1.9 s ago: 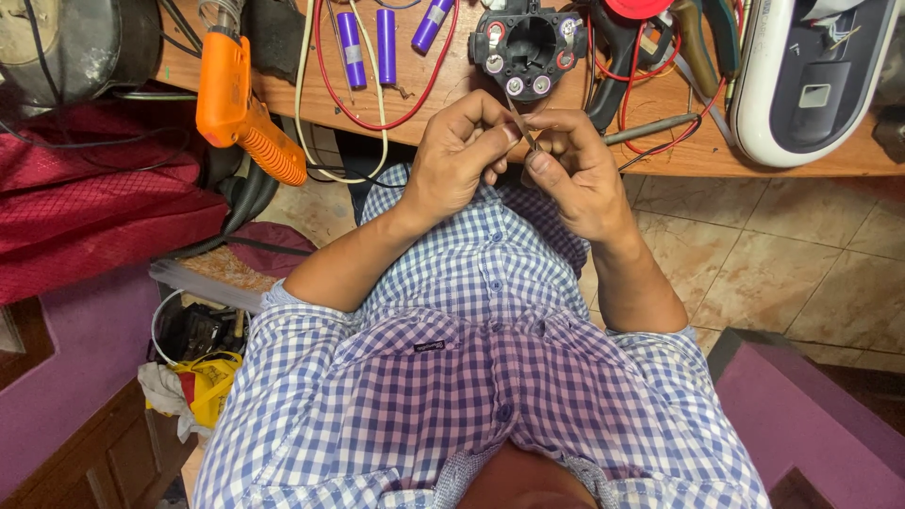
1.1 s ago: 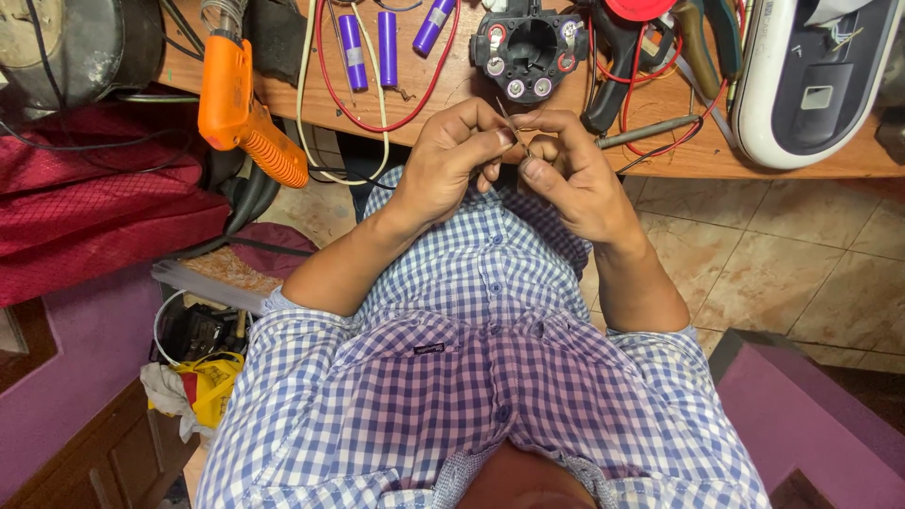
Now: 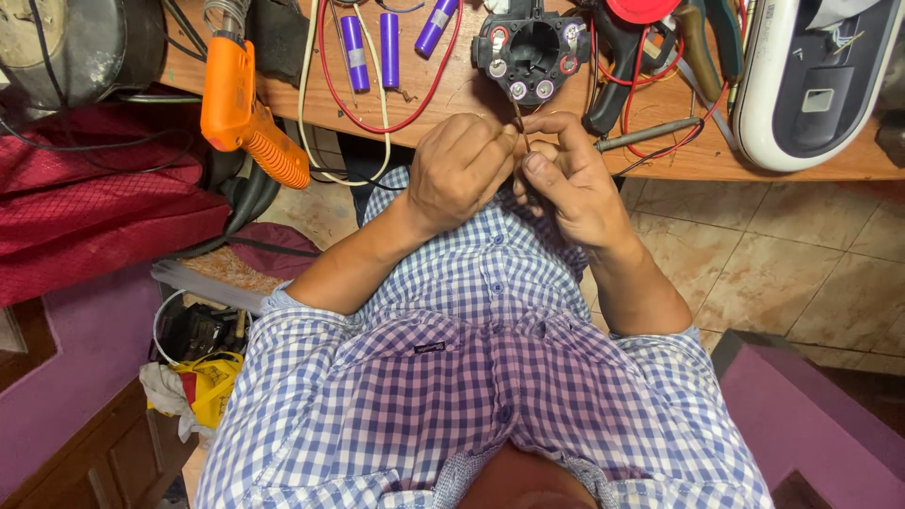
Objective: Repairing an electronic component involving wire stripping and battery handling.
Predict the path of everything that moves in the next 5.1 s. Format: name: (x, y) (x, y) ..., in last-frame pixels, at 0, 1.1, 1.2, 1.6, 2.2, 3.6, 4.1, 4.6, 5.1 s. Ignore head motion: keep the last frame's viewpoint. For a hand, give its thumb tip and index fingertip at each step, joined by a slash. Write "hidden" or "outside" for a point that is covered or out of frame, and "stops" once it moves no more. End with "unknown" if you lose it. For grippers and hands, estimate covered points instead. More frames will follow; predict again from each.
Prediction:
red-handled flat blade knife: (529, 153) (533, 161) (551, 161) (533, 156) (536, 157) (529, 153) (625, 137) (527, 148) (603, 140)
short thin wire: (520, 134) (517, 133) (521, 130) (517, 129) (520, 136) (516, 133) (509, 114) (525, 135) (520, 119)
left hand: (518, 140)/(516, 141) (510, 137)/(505, 145) (510, 139)/(502, 147) (503, 134)/(502, 135) (505, 144)/(505, 143) (510, 137)/(495, 145) (490, 130)/(488, 134) (513, 139)/(509, 142) (499, 132)/(491, 138)
right hand: (533, 159)/(524, 130) (538, 158)/(523, 134) (558, 153)/(541, 126) (541, 174)/(538, 111) (550, 159)/(540, 131) (534, 171)/(524, 129) (636, 122)/(624, 86) (537, 161)/(525, 126) (604, 140)/(602, 104)

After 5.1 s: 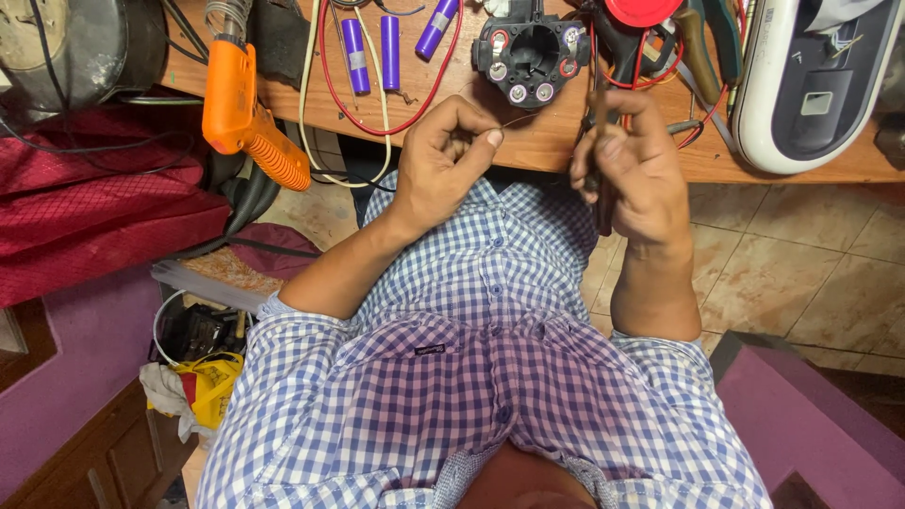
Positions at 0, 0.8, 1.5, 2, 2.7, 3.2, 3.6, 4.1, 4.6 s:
red-handled flat blade knife: (601, 141) (533, 152) (530, 159) (628, 137) (702, 86) (649, 69) (706, 70) (697, 66) (705, 93)
short thin wire: (518, 120) (527, 136) (518, 137) (504, 142) hidden hidden hidden hidden hidden
purple cylindrical battery: (389, 54) (389, 54) (389, 54) (389, 54) (389, 54) (387, 26) (381, 28) (406, 230) (380, 487)
left hand: (497, 133)/(489, 139) (508, 136)/(511, 140) (508, 141)/(512, 134) (499, 148)/(500, 146) (409, 69)/(420, 35) (395, 45)/outside (382, 40)/outside (398, 248)/(433, 223) (419, 363)/(479, 385)
right hand: (602, 141)/(600, 105) (538, 158)/(525, 131) (532, 161)/(522, 134) (633, 125)/(622, 91) (674, 64)/(663, 72) (620, 61)/(620, 75) (678, 45)/(675, 52) (668, 51)/(671, 58) (677, 79)/(679, 93)

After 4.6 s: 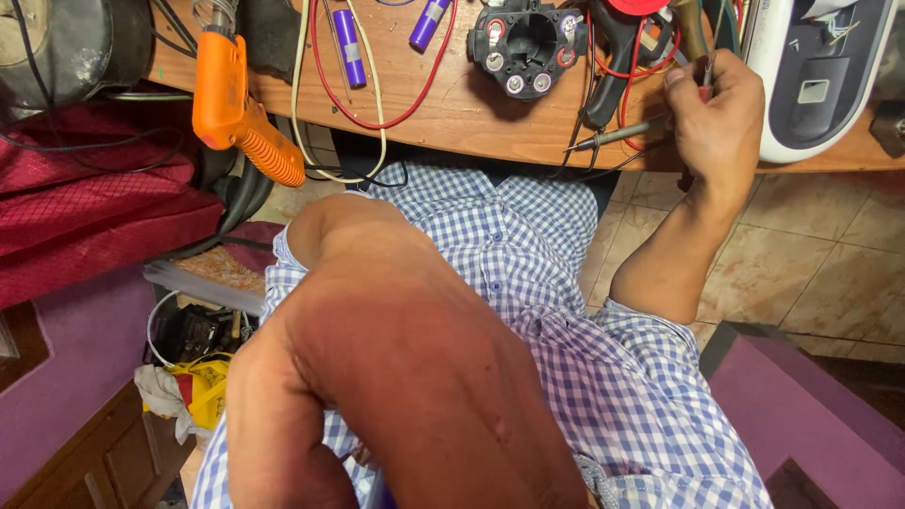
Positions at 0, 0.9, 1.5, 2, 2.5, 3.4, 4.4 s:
red-handled flat blade knife: (706, 88) (711, 66) (724, 31) (736, 2) (723, 11) (732, 9) (726, 58)
purple cylindrical battery: (382, 495) (402, 90) (394, 88) (428, 91) (456, 102) (437, 95) (444, 103)
pliers with green and yellow handles: (706, 24) (706, 24) (706, 24) hidden hidden hidden (750, 13)
small metal battery tab: hidden (429, 138) (461, 101) (490, 81) (495, 108) (460, 68) (471, 78)
left hand: (420, 371)/(483, 392) (406, 80)/(394, 61) (411, 74)/(395, 60) (440, 99)/(424, 79) (463, 117)/(473, 69) (446, 97)/(443, 67) (462, 112)/(463, 75)
right hand: (678, 74)/(680, 88) (671, 42)/(674, 52) unknown

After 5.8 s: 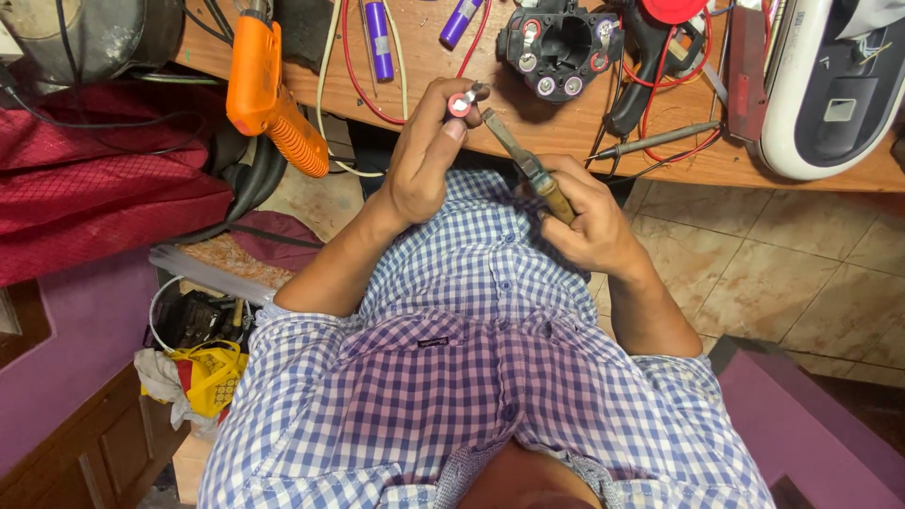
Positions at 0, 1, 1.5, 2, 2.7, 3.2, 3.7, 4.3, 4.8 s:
purple cylindrical battery: (458, 109) (484, 121) (494, 118) (493, 100) (497, 115) (492, 105) (488, 107) (493, 112) (427, 55)
pliers with green and yellow handles: (534, 173) (546, 161) (560, 156) (544, 172) (543, 174) (538, 166) (537, 166) (539, 173) (533, 159)
small metal battery tab: (475, 92) (520, 106) (512, 115) (520, 95) (520, 135) (509, 123) (507, 124) (507, 123) (493, 129)
left hand: (455, 123)/(477, 95) (490, 135)/(507, 104) (503, 131)/(510, 119) (486, 116)/(514, 95) (494, 130)/(519, 123) (494, 116)/(513, 103) (492, 117)/(512, 98) (493, 126)/(515, 109) (448, 56)/(437, 22)
right hand: (553, 212)/(529, 193) (559, 197)/(545, 165) (577, 190)/(571, 166) (578, 237)/(556, 229) (588, 233)/(575, 225) (560, 230)/(569, 215) (559, 226)/(557, 220) (561, 228)/(570, 219) (551, 208)/(548, 206)

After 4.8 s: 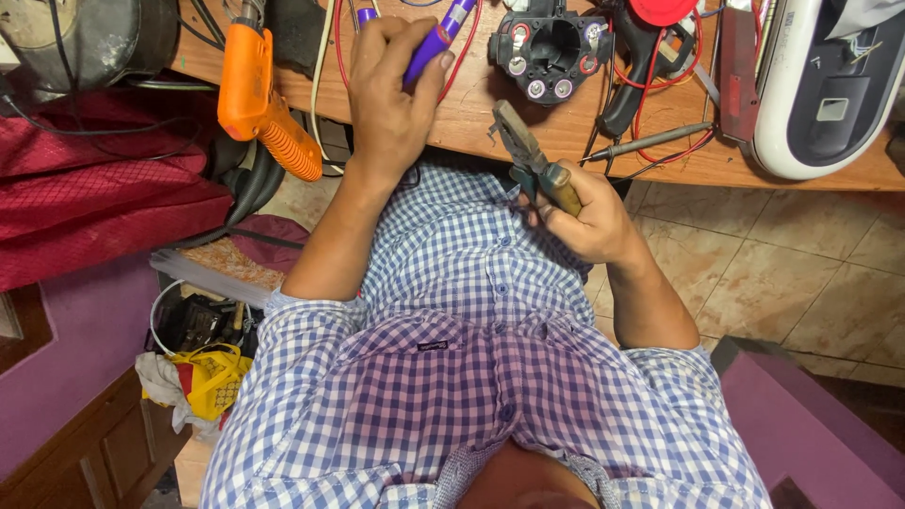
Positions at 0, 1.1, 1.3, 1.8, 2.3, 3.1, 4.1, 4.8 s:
pliers with green and yellow handles: (532, 160) (539, 180) (603, 171) (658, 142) (590, 124) (633, 106) (563, 156) (561, 164)
small metal battery tab: (492, 130) (488, 101) (473, 74) (507, 109) (545, 160) (553, 147) (507, 111) (512, 119)
left hand: (447, 57)/(436, 23) (481, 106)/(486, 94) (473, 84)/(470, 74) (505, 122)/(508, 84) (537, 162)/(538, 117) (538, 151)/(539, 151) (491, 114)/(487, 120) (502, 126)/(503, 128)
right hand: (550, 209)/(547, 207) (566, 237)/(544, 213) (611, 229)/(604, 216) (619, 189)/(625, 169) (557, 159)/(563, 155) (573, 150)/(568, 150) (572, 196)/(566, 164) (578, 197)/(573, 177)

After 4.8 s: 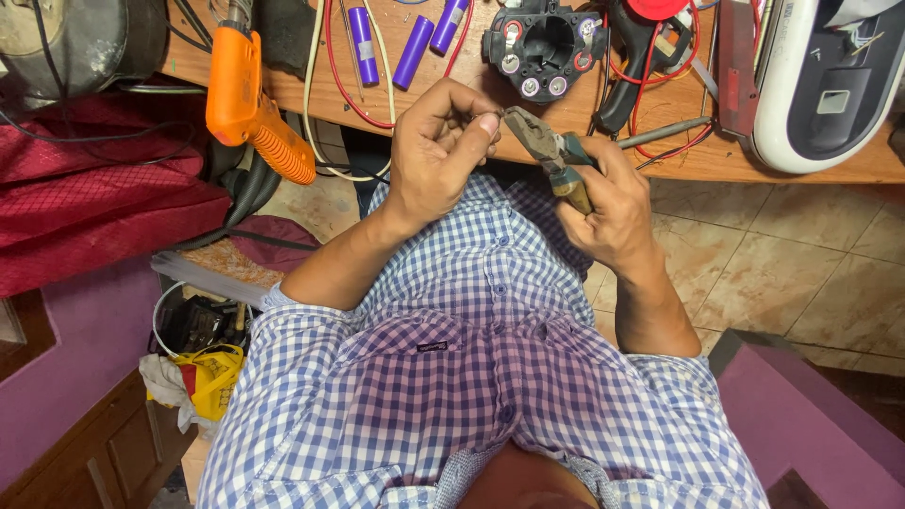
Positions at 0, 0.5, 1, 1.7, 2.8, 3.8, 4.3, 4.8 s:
pliers with green and yellow handles: (554, 156) (556, 148) (558, 151) (558, 153) (594, 165) (575, 172) (583, 164) (728, 27)
small metal battery tab: (502, 112) (503, 110) (504, 108) (505, 113) (530, 134) (532, 137) (524, 111) (510, 99)
left hand: (491, 119)/(492, 121) (494, 116)/(494, 118) (497, 114)/(494, 116) (498, 121)/(497, 113) (518, 139)/(511, 143) (528, 140)/(531, 138) (512, 119)/(510, 115) (497, 110)/(499, 87)
right hand: (573, 189)/(567, 169) (576, 190)/(561, 161) (578, 188)/(567, 162) (580, 190)/(573, 166) (626, 198)/(609, 191) (579, 202)/(570, 193) (567, 198)/(561, 176) (689, 73)/(715, 60)

